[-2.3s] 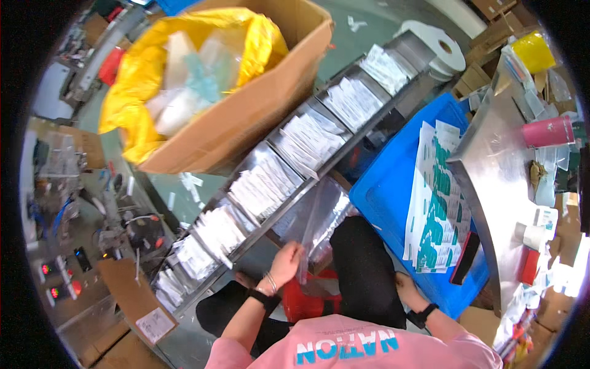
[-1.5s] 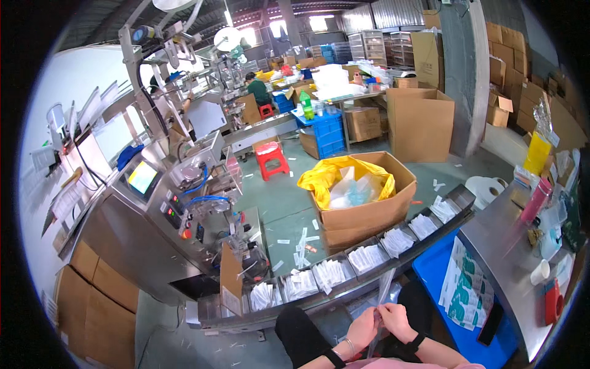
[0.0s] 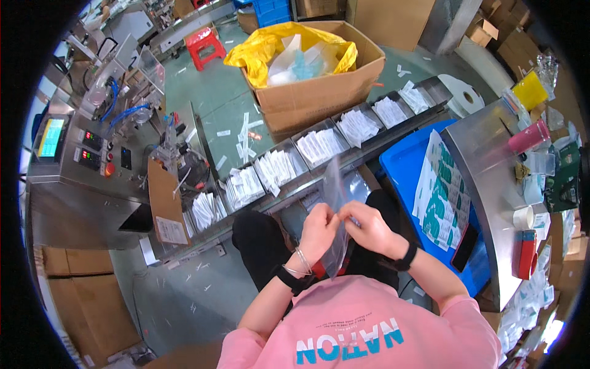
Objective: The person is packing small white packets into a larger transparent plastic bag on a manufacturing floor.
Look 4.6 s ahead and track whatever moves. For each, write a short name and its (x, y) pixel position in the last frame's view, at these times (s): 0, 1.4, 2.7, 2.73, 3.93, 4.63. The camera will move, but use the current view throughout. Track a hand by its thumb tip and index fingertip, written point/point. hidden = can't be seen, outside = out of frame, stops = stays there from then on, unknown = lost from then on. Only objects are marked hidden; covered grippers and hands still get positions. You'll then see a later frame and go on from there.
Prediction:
transparent zip plastic bag: (336, 212) (355, 201) (356, 213) (356, 213) (359, 216) (346, 201)
left hand: (334, 217)/(328, 219) (337, 221)/(334, 217) (359, 247)/(356, 247) (359, 247)/(356, 247) (360, 243)/(358, 244) (370, 205)/(360, 208)
right hand: (349, 221)/(347, 218) (367, 188)/(366, 182) (415, 95)/(418, 95) (415, 95)/(417, 95) (416, 113)/(425, 103) (414, 93)/(427, 88)

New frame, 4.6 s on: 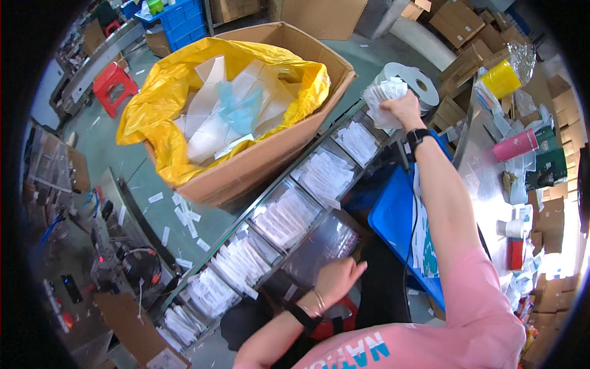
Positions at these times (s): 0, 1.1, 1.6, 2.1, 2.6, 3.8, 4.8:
transparent zip plastic bag: (324, 249) (324, 249) (324, 249) (324, 249) (324, 249) (322, 254) (348, 259)
bundle of white packets: (384, 101) (457, 242) (455, 244) (455, 244) (452, 271) (373, 288) (365, 314)
left hand: (363, 268)/(350, 270) (443, 253)/(434, 219) (439, 235)/(432, 226) (443, 245)/(436, 226) (418, 252)/(428, 245) (323, 276)/(317, 267) (347, 308)/(340, 293)
right hand: (384, 108)/(397, 98) (423, 271)/(438, 229) (422, 264)/(437, 228) (422, 265)/(436, 228) (419, 292)/(431, 254) (373, 313)/(366, 290) (358, 316)/(351, 293)

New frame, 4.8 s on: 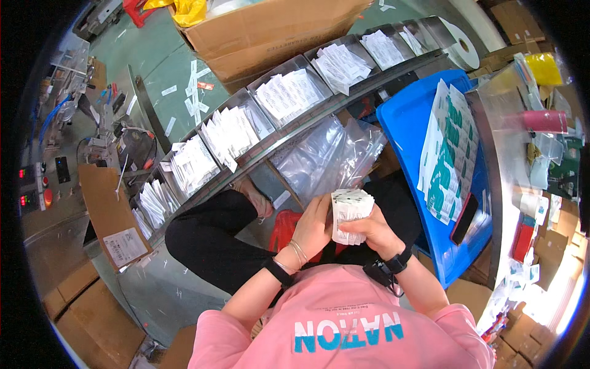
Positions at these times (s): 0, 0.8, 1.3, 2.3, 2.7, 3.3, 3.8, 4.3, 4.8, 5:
transparent zip plastic bag: (348, 164) (343, 180) (354, 179) (355, 180) (368, 190) (351, 177) (361, 193) (361, 189) (347, 171) (338, 165)
bundle of white packets: (350, 216) (375, 221) (379, 221) (391, 229) (395, 223) (344, 173) (348, 162) (357, 163) (343, 162) (336, 164)
left hand: (333, 217)/(330, 195) (311, 185)/(309, 184) (366, 218)/(364, 210) (352, 206)/(359, 180) (356, 203)/(356, 194) (376, 211)/(376, 197) (335, 233)/(336, 213) (329, 248)/(338, 224) (359, 230)/(359, 217) (349, 220)/(349, 206)
right hand: (343, 226)/(342, 198) (364, 229)/(369, 207) (369, 226)/(370, 208) (376, 224)/(373, 203) (391, 239)/(386, 230) (322, 175)/(331, 157) (336, 166)/(350, 154) (344, 165)/(362, 158) (331, 165)/(346, 155) (327, 169)/(342, 157)

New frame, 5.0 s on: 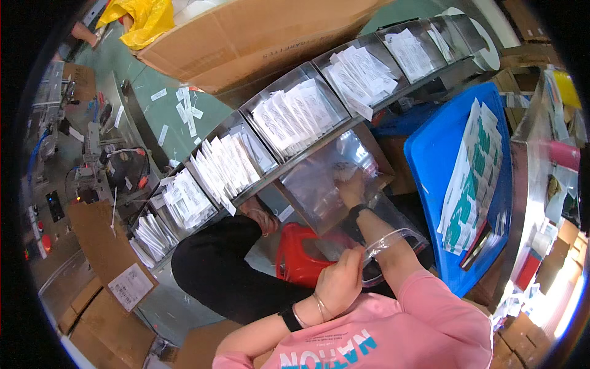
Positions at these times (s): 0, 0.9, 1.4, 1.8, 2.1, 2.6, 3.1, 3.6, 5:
transparent zip plastic bag: (355, 208) (351, 196) (340, 191) (360, 190) (361, 195) (340, 199) (354, 198) (360, 195) (365, 195)
bundle of white packets: (441, 42) (441, 42) (441, 42) (441, 42) (441, 42) (456, 27) (460, 25) (471, 30) (454, 194)
left hand: (363, 264)/(363, 249) (352, 242)/(343, 207) (340, 236)/(331, 203) (351, 229)/(344, 197) (354, 232)/(345, 208) (345, 235)/(333, 208) (352, 231)/(338, 211) (359, 226)/(347, 220) (477, 177)/(474, 179)
right hand: (337, 181)/(354, 168) (332, 196)/(338, 188) (332, 223)/(330, 219) (452, 54)/(461, 53) (479, 42)/(479, 41) (448, 29)/(463, 35) (457, 24)/(460, 37) (468, 46)/(469, 35) (444, 219)/(471, 184)

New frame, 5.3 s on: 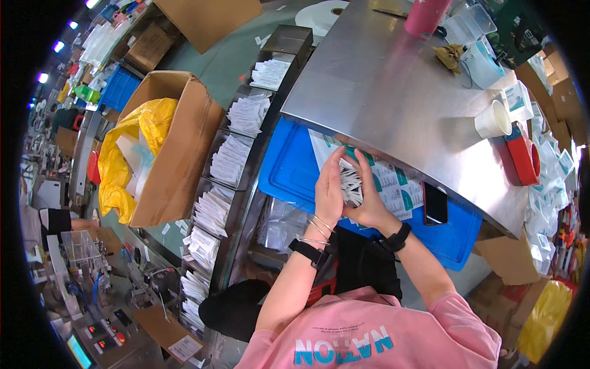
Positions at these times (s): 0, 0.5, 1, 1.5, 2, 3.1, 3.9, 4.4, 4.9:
transparent zip plastic bag: (284, 228) (284, 228) (284, 228) (290, 233) (276, 243) (293, 226) (296, 234) (292, 224) (284, 232)
bundle of white packets: (349, 183) (346, 180) (346, 178) (314, 237) (288, 233) hidden hidden hidden hidden
bundle of white packets: (270, 74) (270, 74) (270, 74) (270, 74) (270, 74) (279, 70) (292, 72) (271, 62) (240, 159)
left hand: (330, 163)/(342, 151) (317, 164)/(336, 151) (308, 179)/(317, 158) (296, 256)/(293, 259) (297, 274)/(295, 278) (299, 268)/(297, 272) (302, 260)/(299, 263) (299, 255)/(296, 260) (203, 214)/(223, 203)
right hand: (335, 211)/(356, 150) (336, 205)/(345, 157) (338, 191)/(345, 162) (312, 245)/(312, 232) (285, 243)/(290, 225) (284, 79)/(291, 54) (290, 80)/(289, 66) (274, 63)/(277, 45) (238, 162)/(235, 138)

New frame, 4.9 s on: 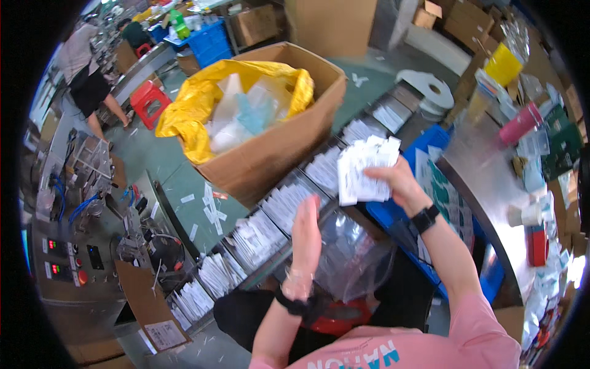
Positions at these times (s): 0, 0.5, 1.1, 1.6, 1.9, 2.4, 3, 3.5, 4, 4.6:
bundle of white packets: (366, 170) (444, 228) (427, 228) (400, 256) (379, 281) (339, 251) hidden hidden hidden hidden
left hand: (311, 202)/(323, 202) (440, 205)/(443, 210) (421, 205)/(434, 211) (351, 239)/(368, 235) (353, 290)/(341, 286) (355, 291)/(350, 296) (351, 286)/(345, 293) (351, 286)/(346, 293) (356, 285)/(350, 291) (339, 226)/(323, 221)
right hand: (368, 171)/(368, 150) (429, 245)/(450, 212) (421, 246)/(439, 212) (394, 271)/(392, 238) (371, 282)/(366, 278) (333, 259)/(343, 241) (365, 280)/(361, 274) (361, 144)/(369, 122) (356, 145)/(364, 125) (365, 144)/(372, 123)

